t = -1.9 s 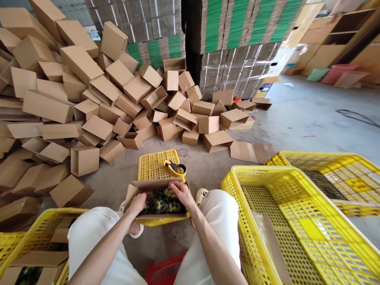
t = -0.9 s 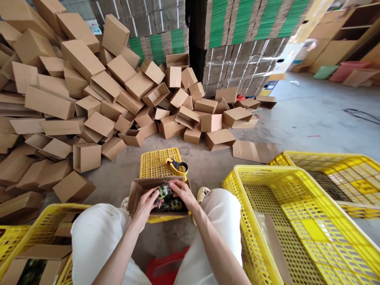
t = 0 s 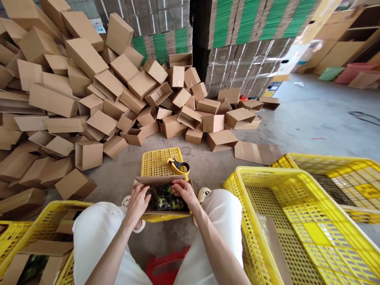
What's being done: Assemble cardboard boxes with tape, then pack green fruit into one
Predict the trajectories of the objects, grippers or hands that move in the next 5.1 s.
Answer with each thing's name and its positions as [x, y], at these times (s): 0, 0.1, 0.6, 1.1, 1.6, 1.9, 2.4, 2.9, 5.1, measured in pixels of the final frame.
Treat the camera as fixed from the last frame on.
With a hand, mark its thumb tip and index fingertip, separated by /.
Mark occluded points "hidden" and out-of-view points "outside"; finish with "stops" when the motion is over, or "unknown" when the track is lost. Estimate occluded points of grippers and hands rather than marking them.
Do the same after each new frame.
left hand: [150, 194]/[151, 187] [159, 202]/[160, 193] [161, 191]/[160, 192] [157, 186]/[158, 188] [153, 186]/[153, 189] [146, 192]/[150, 185] [160, 195]/[165, 189] [157, 188]/[155, 185] [163, 200]/[158, 201]
right hand: [172, 183]/[173, 183] [172, 184]/[172, 184] [171, 185]/[172, 186] [169, 187]/[167, 190] [171, 184]/[168, 184] [174, 180]/[172, 185] [174, 182]/[172, 189] [170, 184]/[165, 187] [176, 179]/[173, 183]

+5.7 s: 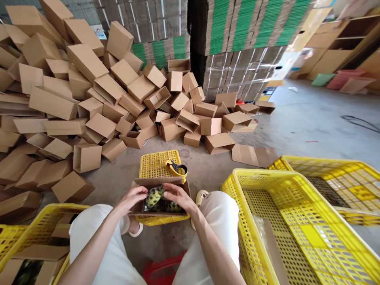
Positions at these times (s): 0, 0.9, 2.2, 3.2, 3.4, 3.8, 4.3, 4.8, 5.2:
plastic bag of green fruit: [154, 196] [164, 192] [142, 196] stops
plastic bag of green fruit: [173, 207] [173, 207] [173, 207] [173, 207] [172, 202] [170, 197] [161, 193] [160, 194] [158, 192]
left hand: [149, 196]/[149, 194] [159, 194]/[161, 195] [147, 195]/[149, 186] [160, 198]/[165, 193] [172, 212]/[175, 202] [169, 198]/[168, 198] [159, 191]/[162, 190] [154, 188]/[157, 194] [151, 189]/[154, 190]
right hand: [164, 194]/[162, 185] [170, 182]/[175, 194] [175, 180]/[171, 182] [173, 181]/[170, 186] [174, 181]/[170, 185] [171, 183]/[169, 186] [168, 184]/[171, 192] [167, 184]/[173, 194] [167, 188]/[169, 189]

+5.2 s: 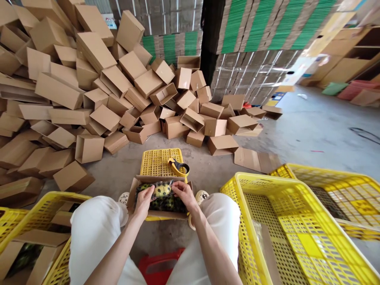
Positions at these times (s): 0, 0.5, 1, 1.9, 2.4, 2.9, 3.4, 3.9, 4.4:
plastic bag of green fruit: [163, 190] [162, 191] [162, 188] [162, 196] [163, 200] stops
plastic bag of green fruit: hidden hidden hidden [180, 206] [178, 207] [179, 206] [179, 206] [177, 204] [168, 192]
left hand: [154, 185]/[156, 187] [156, 186]/[156, 187] [153, 184]/[155, 198] unknown
right hand: [170, 186]/[172, 187] [167, 194]/[166, 180] [175, 179]/[172, 186] [182, 175]/[177, 180] [181, 176]/[176, 181] [183, 175]/[178, 181] [181, 177]/[176, 182] [183, 176]/[176, 182] [173, 185]/[166, 187]

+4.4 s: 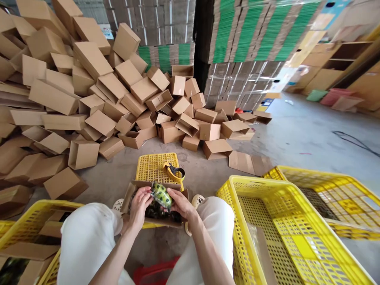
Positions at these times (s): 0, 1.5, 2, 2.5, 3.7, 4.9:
plastic bag of green fruit: [153, 211] [153, 211] [153, 211] [153, 211] [153, 211] [161, 209]
plastic bag of green fruit: [161, 196] [159, 198] [173, 208] [172, 207] [162, 192] [170, 206]
left hand: [149, 190]/[149, 188] [160, 199]/[157, 193] [172, 203]/[179, 204] [171, 200]/[174, 200] [157, 192]/[155, 184] [156, 210]/[162, 200]
right hand: [167, 188]/[161, 191] [163, 196]/[161, 189] [179, 179]/[171, 183] [181, 179]/[172, 184] [169, 190]/[167, 186] [175, 184]/[172, 184]

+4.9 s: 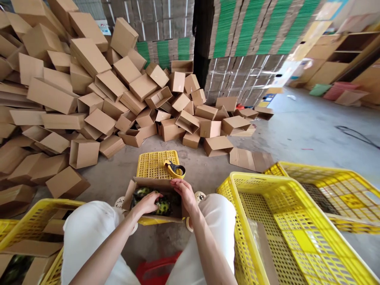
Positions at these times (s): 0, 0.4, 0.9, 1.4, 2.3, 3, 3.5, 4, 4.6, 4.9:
plastic bag of green fruit: [171, 203] [173, 203] [164, 193] [165, 193] [165, 196] [168, 196] [165, 196] [166, 193] [169, 198] [164, 197]
left hand: [157, 207]/[163, 198] [172, 196]/[173, 198] [160, 186]/[160, 192] [160, 189]/[159, 195] [162, 191]/[161, 192] [167, 191]/[164, 186] [163, 187]/[160, 193] [160, 186]/[163, 185] [167, 188]/[165, 187] [163, 184]/[161, 186]
right hand: [176, 181]/[173, 181] [177, 181]/[173, 181] [170, 182]/[166, 185] [170, 188]/[167, 183] [168, 186]/[166, 187] [169, 184]/[170, 189] [172, 182]/[169, 186] [169, 185]/[165, 188] [169, 185]/[166, 185] [169, 185]/[167, 191]

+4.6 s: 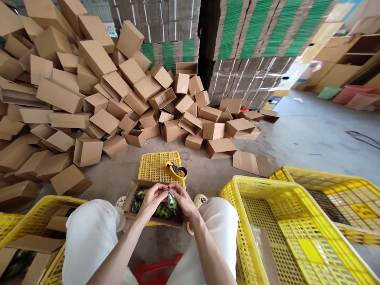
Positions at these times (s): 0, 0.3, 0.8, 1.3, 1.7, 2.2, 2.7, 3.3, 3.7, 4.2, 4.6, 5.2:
plastic bag of green fruit: [170, 199] [165, 198] [164, 197] [167, 198] [164, 198] [162, 189] [160, 189] [162, 188] [163, 189] [166, 197] [161, 198] [163, 201]
left hand: [169, 190]/[167, 189] [165, 186]/[162, 188] [161, 183]/[160, 190] [165, 186]/[165, 187] [164, 187]/[164, 191] [146, 180]/[155, 181] [156, 185]/[156, 179] [158, 186]/[156, 179] [155, 186]/[154, 182] [160, 211]/[163, 205] [156, 215]/[162, 205] [160, 190]/[157, 189]
right hand: [171, 187]/[167, 187] [171, 186]/[169, 192] [171, 187]/[168, 188] [170, 186]/[172, 190] [169, 191]/[167, 181] [168, 190]/[166, 195] [167, 192]/[169, 197] [169, 190]/[168, 185] [171, 188]/[167, 187] [172, 191]/[168, 191] [172, 194]/[168, 193] [164, 206]/[164, 191]

